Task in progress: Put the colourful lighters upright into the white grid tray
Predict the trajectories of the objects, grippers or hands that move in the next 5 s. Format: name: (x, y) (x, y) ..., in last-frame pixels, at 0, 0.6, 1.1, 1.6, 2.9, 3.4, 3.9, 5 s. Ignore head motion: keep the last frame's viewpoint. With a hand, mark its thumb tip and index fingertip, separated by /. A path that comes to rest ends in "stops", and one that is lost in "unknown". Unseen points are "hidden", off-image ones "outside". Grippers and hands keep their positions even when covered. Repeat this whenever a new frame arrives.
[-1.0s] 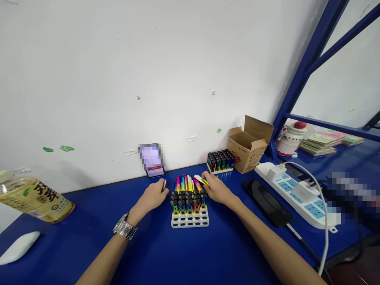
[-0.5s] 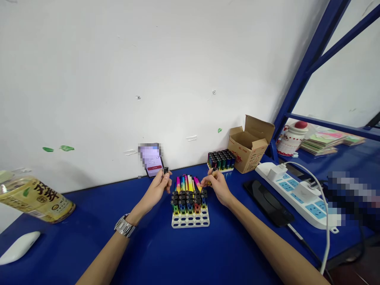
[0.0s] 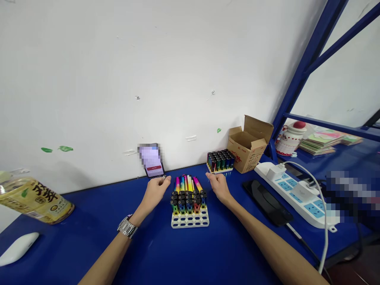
blue-green and gold lighter: (161, 180) (162, 180) (162, 181) (167, 172) (175, 211) stops
silver and gold lighter: (211, 175) (212, 174) (213, 174) (211, 174) (203, 203) stops
pink and gold lighter: (178, 184) (178, 184) (178, 184) (178, 184) (178, 184) (178, 184) (171, 189) (163, 183)
pink and gold lighter: (197, 184) (197, 184) (197, 184) (197, 184) (197, 184) (197, 184) (204, 184) (214, 177)
left hand: (171, 176)/(161, 186) (169, 176)/(162, 187) (170, 176)/(161, 188) (171, 174)/(171, 178) (171, 209)/(168, 210) (171, 182)/(172, 186) (174, 191)/(174, 187) (166, 171)/(164, 185)
right hand: (206, 173)/(215, 185) (208, 173)/(215, 184) (209, 172)/(216, 184) (210, 166)/(207, 180) (203, 212)/(213, 199) (198, 187)/(191, 181) (203, 186)/(201, 183) (214, 165)/(213, 180)

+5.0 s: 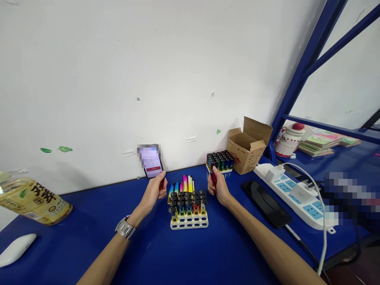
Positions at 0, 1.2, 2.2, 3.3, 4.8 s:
pink and gold lighter: (162, 184) hidden (177, 205) (180, 209) (180, 210)
pink and gold lighter: (213, 178) (216, 176) (202, 214) (189, 207) (189, 213)
silver and gold lighter: (193, 186) (193, 186) (193, 186) (193, 186) (201, 182)
right hand: (214, 166)/(212, 181) (217, 170)/(216, 182) (200, 211)/(199, 206) (190, 214)/(187, 209) (202, 183)/(199, 179)

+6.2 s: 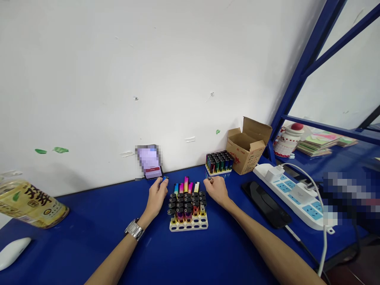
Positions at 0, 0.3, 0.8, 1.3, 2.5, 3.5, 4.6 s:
blue and gold lighter: (163, 180) (161, 185) (161, 188) (162, 187) (164, 174) (182, 198) (197, 214)
silver and gold lighter: (211, 181) (208, 183) (209, 183) (213, 180) (218, 205) (203, 209) (204, 214)
left hand: (167, 180)/(164, 186) (166, 181)/(162, 190) (168, 181)/(159, 193) (167, 183)/(159, 192) (162, 173)/(160, 172) (186, 189)/(184, 193) (174, 188)/(173, 184)
right hand: (206, 180)/(213, 189) (199, 180)/(213, 189) (200, 180)/(212, 189) (209, 178)/(215, 187) (213, 199)/(216, 196) (204, 215)/(214, 205) (198, 188)/(198, 189)

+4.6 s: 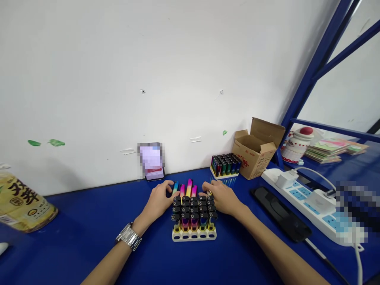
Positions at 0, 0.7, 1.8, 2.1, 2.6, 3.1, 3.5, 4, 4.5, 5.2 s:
blue and gold lighter: (176, 188) (163, 182) (161, 186) (168, 178) (172, 230) (180, 225) (179, 225) (180, 223) (179, 227) hidden
silver and gold lighter: (206, 193) (216, 182) (216, 182) (212, 175) (221, 194) (211, 210) (190, 224) (186, 225) (189, 226) hidden
pink and gold lighter: (189, 188) (189, 188) (189, 188) (189, 188) (189, 188) (189, 188) (189, 188) (189, 188) (189, 188) (205, 203)
pink and gold lighter: (194, 191) (194, 191) (194, 191) (194, 191) (194, 191) (194, 191) (194, 191) (194, 191) (194, 191) (215, 208)
left hand: (177, 190)/(175, 186) (167, 181)/(167, 188) (157, 175)/(164, 191) (170, 178)/(171, 182) (174, 221)/(164, 222) (177, 218)/(173, 220) (175, 222)/(170, 223) (180, 203)/(170, 212) (172, 184)/(175, 185) (202, 235)/(210, 204)
right hand: (203, 192)/(203, 192) (210, 178)/(218, 191) (210, 180)/(217, 192) (215, 173)/(207, 180) (221, 194)/(224, 190) (217, 197)/(221, 198) (191, 224)/(192, 225) (185, 228)/(189, 227) (197, 207)/(198, 217) (183, 199)/(174, 194)

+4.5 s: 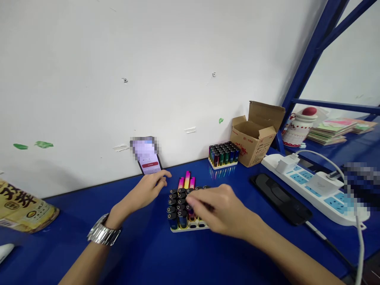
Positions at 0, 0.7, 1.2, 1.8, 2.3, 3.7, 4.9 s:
white grid tray: (191, 222) (197, 220) (184, 200) (186, 179) stops
pink and gold lighter: (181, 183) (182, 181) (191, 192) (205, 208) (185, 221) (176, 189) (174, 193)
pink and gold lighter: (187, 180) (204, 194) (217, 206) (210, 209) (190, 213) (191, 207) (191, 207)
pink and gold lighter: (192, 183) (216, 200) (234, 213) (214, 212) (199, 217) (201, 186) (204, 191)
left hand: (167, 178)/(172, 178) (198, 226)/(205, 195) (178, 190)/(187, 177) (164, 160)/(163, 157) (148, 163)/(147, 166) (176, 182)/(180, 192) (172, 179)/(175, 202)
right hand: (190, 199)/(193, 209) (181, 191)/(172, 187) (213, 200)/(200, 191) (204, 216)/(195, 203) (187, 197)/(185, 196) (191, 188)/(202, 196) (194, 200)/(206, 201)

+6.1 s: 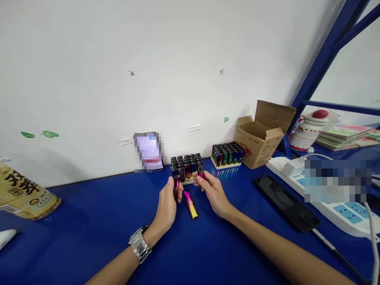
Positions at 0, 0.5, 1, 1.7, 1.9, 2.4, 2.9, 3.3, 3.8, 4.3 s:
pink and gold lighter: (176, 187) (185, 179) (187, 174) stops
pink and gold lighter: (191, 204) (191, 204) (191, 204) (191, 204) (191, 204) (191, 204) (188, 196) (194, 196) (184, 189) (184, 194)
pink and gold lighter: (201, 180) (201, 178) (197, 173) (195, 171) stops
left hand: (172, 175)/(183, 190) (186, 182)/(185, 181) (188, 185)/(186, 171) (188, 188)/(188, 178) (186, 189)/(191, 181) (185, 190)/(191, 184) (189, 198)/(190, 189) (189, 189)/(194, 183) (190, 186)/(186, 188) (190, 190)/(182, 201)
right hand: (198, 176)/(192, 176) (195, 177)/(199, 177) (199, 174)/(199, 170) (202, 181)/(198, 171) (201, 181)/(200, 174) (198, 182)/(190, 171) (198, 183)/(193, 185) (203, 182)/(197, 185) (206, 180)/(199, 182) (204, 182)/(196, 185)

